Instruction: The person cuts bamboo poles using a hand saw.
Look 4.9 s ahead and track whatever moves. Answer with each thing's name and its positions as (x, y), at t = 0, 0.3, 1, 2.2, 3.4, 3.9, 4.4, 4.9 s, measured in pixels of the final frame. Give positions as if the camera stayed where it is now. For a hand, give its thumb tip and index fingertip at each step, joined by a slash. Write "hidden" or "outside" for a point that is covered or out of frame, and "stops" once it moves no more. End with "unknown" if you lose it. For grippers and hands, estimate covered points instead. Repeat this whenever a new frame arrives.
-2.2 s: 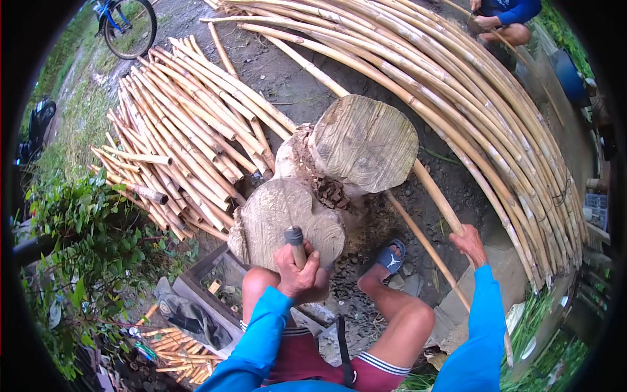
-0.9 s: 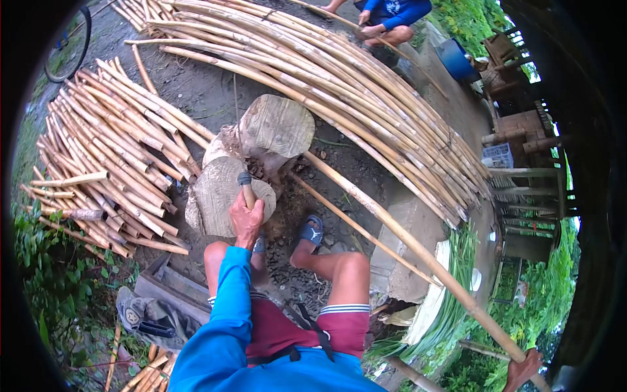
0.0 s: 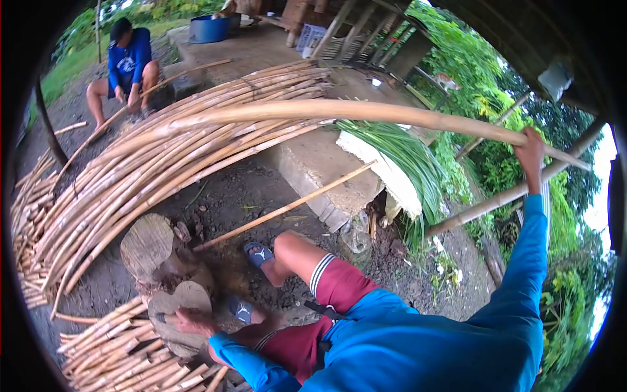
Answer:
hand saw with wooden handle: (159, 317) (160, 326) (154, 317) (159, 308) (163, 306) stops
long thick bamboo pole: (313, 109) (288, 184) (244, 253) (224, 259) (242, 243) stops
left hand: (177, 308)/(184, 309) (175, 315)/(176, 313) (181, 311)/(186, 311) (188, 305)/(184, 306) (190, 307)/(188, 309) (186, 306)/(193, 309) (186, 305)/(170, 306) (186, 305)/(176, 307)
right hand: (515, 140)/(521, 134) (425, 161)/(431, 157) (318, 202)/(321, 192) (280, 228)/(274, 228) (263, 272)/(259, 262) (261, 267)/(260, 255) (259, 268)/(257, 256) (255, 270)/(253, 257)

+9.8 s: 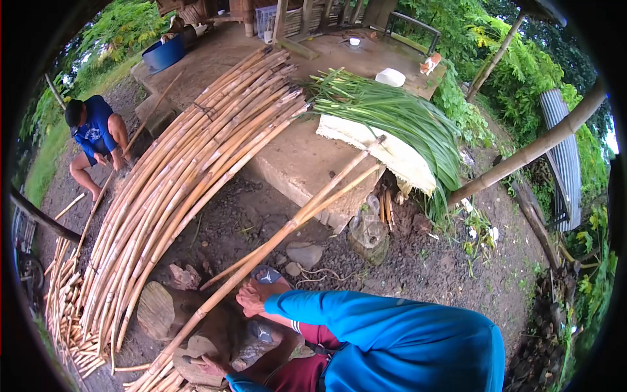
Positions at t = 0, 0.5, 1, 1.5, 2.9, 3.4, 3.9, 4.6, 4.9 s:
short thin bamboo stick: (294, 224) (294, 224) (294, 224) (294, 224) (294, 224) (287, 241) (302, 262) (353, 252) (348, 238)
right hand: (248, 311)/(245, 301) (247, 311)/(247, 299) (247, 311)/(245, 299) (246, 310)/(247, 300) (262, 272)/(256, 261) (269, 256)/(262, 245) (283, 270)/(283, 265) (370, 261)/(375, 249) (372, 249)/(378, 237)

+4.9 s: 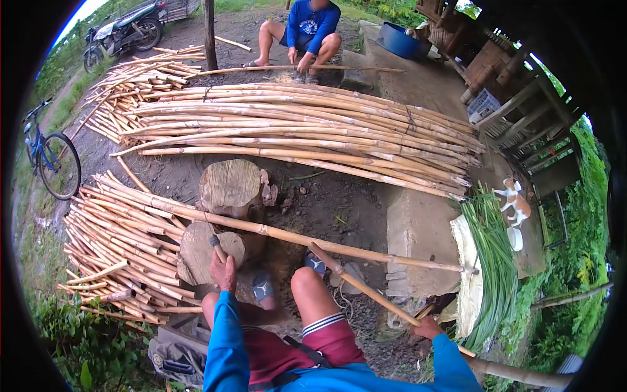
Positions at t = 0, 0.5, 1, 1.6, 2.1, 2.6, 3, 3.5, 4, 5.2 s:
hand saw with wooden handle: (212, 233) (210, 233) (208, 233) (202, 240) (212, 235) (211, 234) (213, 235) (247, 258) (233, 290) (172, 294)
short thin bamboo stick: (389, 305) (368, 274) (390, 250) (383, 243) (358, 248) (360, 249) (360, 248) (366, 250) (366, 250) (210, 215)
left hand: (230, 256)/(223, 252) (228, 258)/(221, 253) (224, 253)/(211, 242) (219, 253)/(203, 249) (230, 256)/(221, 254) (230, 255)/(222, 254) (230, 258)/(223, 256) (248, 286)/(244, 284) (231, 316)/(230, 323) (205, 317)/(206, 318)
right hand: (411, 329)/(419, 326) (390, 296)/(405, 295) (369, 253)/(387, 253) (390, 244)/(398, 255) (383, 246)/(390, 254) (386, 246)/(390, 254) (386, 245)/(390, 254) (386, 246)/(389, 254) (386, 246)/(389, 254) (238, 233)/(247, 228)

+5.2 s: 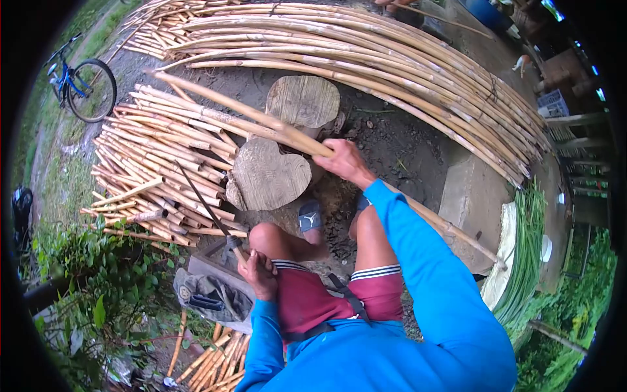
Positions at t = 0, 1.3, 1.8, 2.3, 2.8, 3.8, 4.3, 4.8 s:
hand saw with wooden handle: (218, 221) (220, 214) (221, 206) (231, 200) (233, 213) (250, 206) (259, 209) (240, 218)
short thin bamboo stick: (289, 132) (219, 122) (234, 128) (337, 179) (400, 203) (407, 199) (429, 215) (413, 217)
left hand: (254, 252)/(253, 252) (252, 243)/(251, 248) (247, 240)/(249, 242) (247, 240)/(255, 248) (253, 248)/(260, 258) (271, 241)/(271, 252) (268, 240)/(275, 254) (248, 243)/(255, 247)
right hand: (315, 159)/(324, 154) (202, 115)/(208, 111) (218, 113)/(228, 109) (363, 192)/(372, 188) (437, 230)/(444, 229) (475, 237)/(475, 234) (476, 235)/(476, 240) (479, 235)/(479, 241)

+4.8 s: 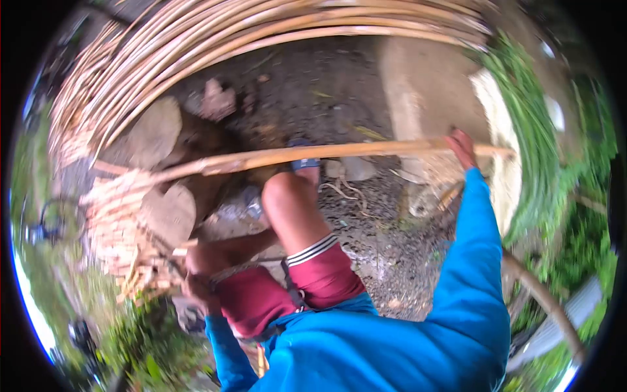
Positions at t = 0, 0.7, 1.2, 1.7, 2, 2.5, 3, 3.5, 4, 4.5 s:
hand saw with wooden handle: (170, 261) (192, 229) (205, 212) (211, 195) (216, 193) (216, 195) (218, 194) (235, 204) (236, 200) (237, 208)
long thick bamboo pole: (240, 163) (240, 163) (240, 163) (240, 163) (240, 163) (240, 163) (236, 153) (252, 149) stops
short thin bamboo stick: (351, 149) (349, 140) (356, 139) (361, 111) (364, 111) (368, 124) stops
left hand: (189, 274)/(194, 275) (212, 254)/(210, 253) (225, 247)/(225, 244) (225, 229)/(224, 231) (228, 229)/(227, 227) (228, 229)/(231, 230) (234, 229)/(238, 233) (238, 234)/(245, 241) (240, 231)/(244, 230) (245, 242)/(248, 242)
right hand: (446, 136)/(451, 142) (450, 134)/(449, 136) (447, 134)/(447, 136) (454, 122)/(457, 130) (434, 109)/(446, 120) (404, 94)/(412, 93) (224, 162)/(242, 161) (240, 161)/(266, 156) (235, 158)/(262, 155) (235, 158)/(264, 154)

